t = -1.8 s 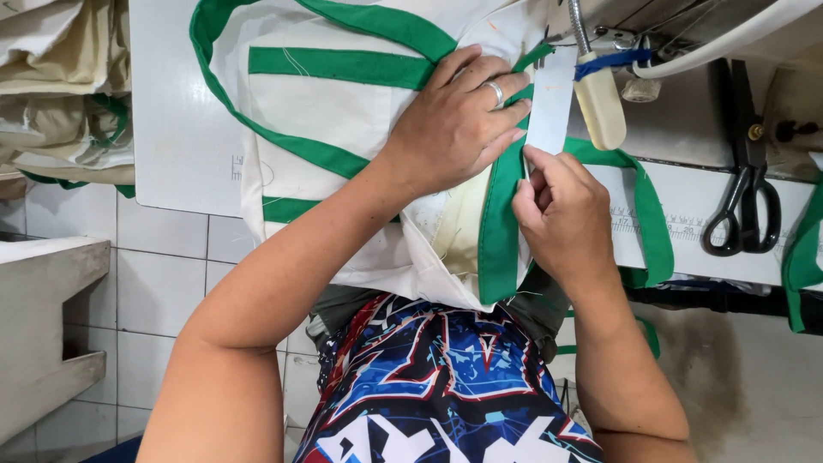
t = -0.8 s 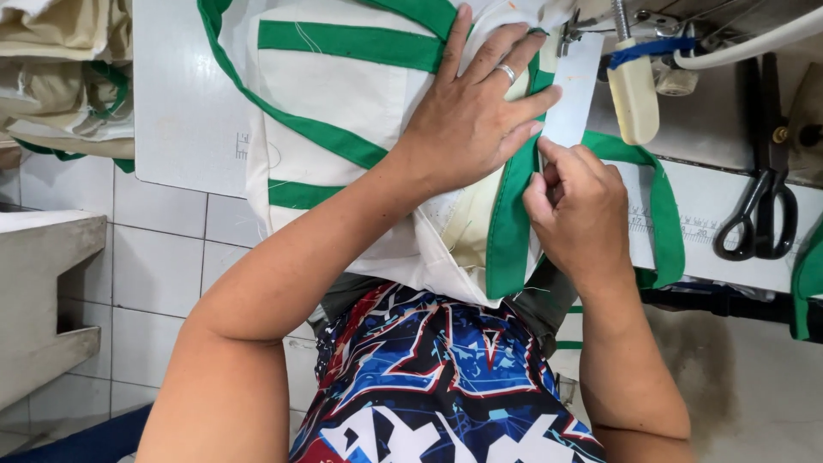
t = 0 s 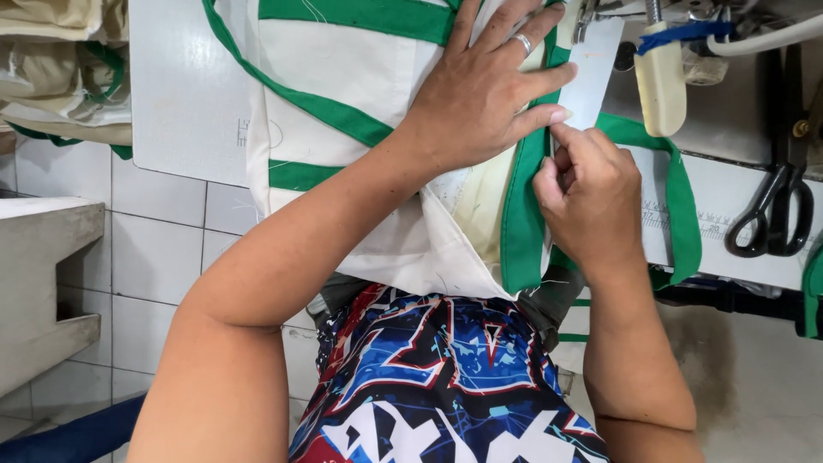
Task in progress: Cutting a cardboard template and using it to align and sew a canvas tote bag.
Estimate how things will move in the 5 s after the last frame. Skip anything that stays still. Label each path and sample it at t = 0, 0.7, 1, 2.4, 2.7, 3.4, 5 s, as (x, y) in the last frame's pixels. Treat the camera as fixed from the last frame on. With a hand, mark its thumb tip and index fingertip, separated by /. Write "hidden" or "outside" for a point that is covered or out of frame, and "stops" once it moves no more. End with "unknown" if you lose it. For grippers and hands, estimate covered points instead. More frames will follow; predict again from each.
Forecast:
white canvas tote bag with green straps: (399, 122) (406, 121) (409, 120) (417, 157) (415, 160) (417, 147) hidden
right hand: (558, 163)/(546, 129) (584, 95)/(582, 61) (587, 99)/(579, 58) (505, 316)/(508, 321) (505, 325)/(502, 320) (594, 117)/(600, 88) (580, 292)/(550, 272)

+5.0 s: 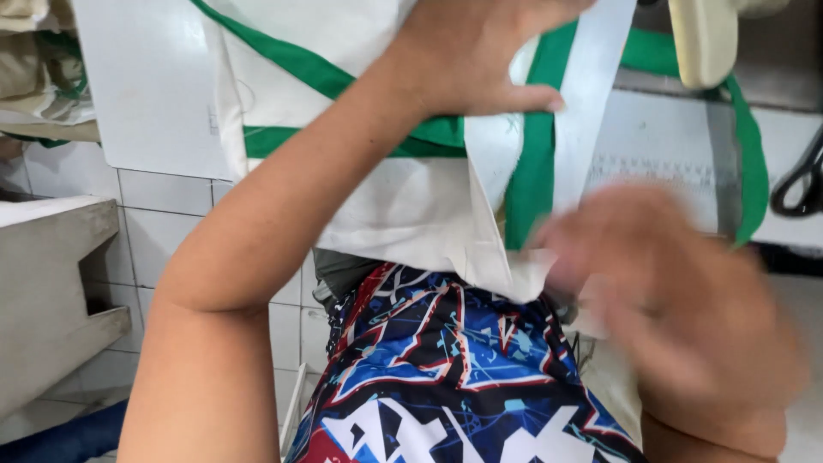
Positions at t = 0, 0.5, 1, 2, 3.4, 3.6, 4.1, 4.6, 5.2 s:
right hand: (595, 285)/(559, 263) (605, 276)/(604, 291) (544, 217)/(551, 212) (569, 167)/(568, 148) (531, 244)/(540, 244) (541, 232)/(549, 240) (525, 195)/(549, 222) (566, 206)/(578, 236) (554, 237)/(554, 185)

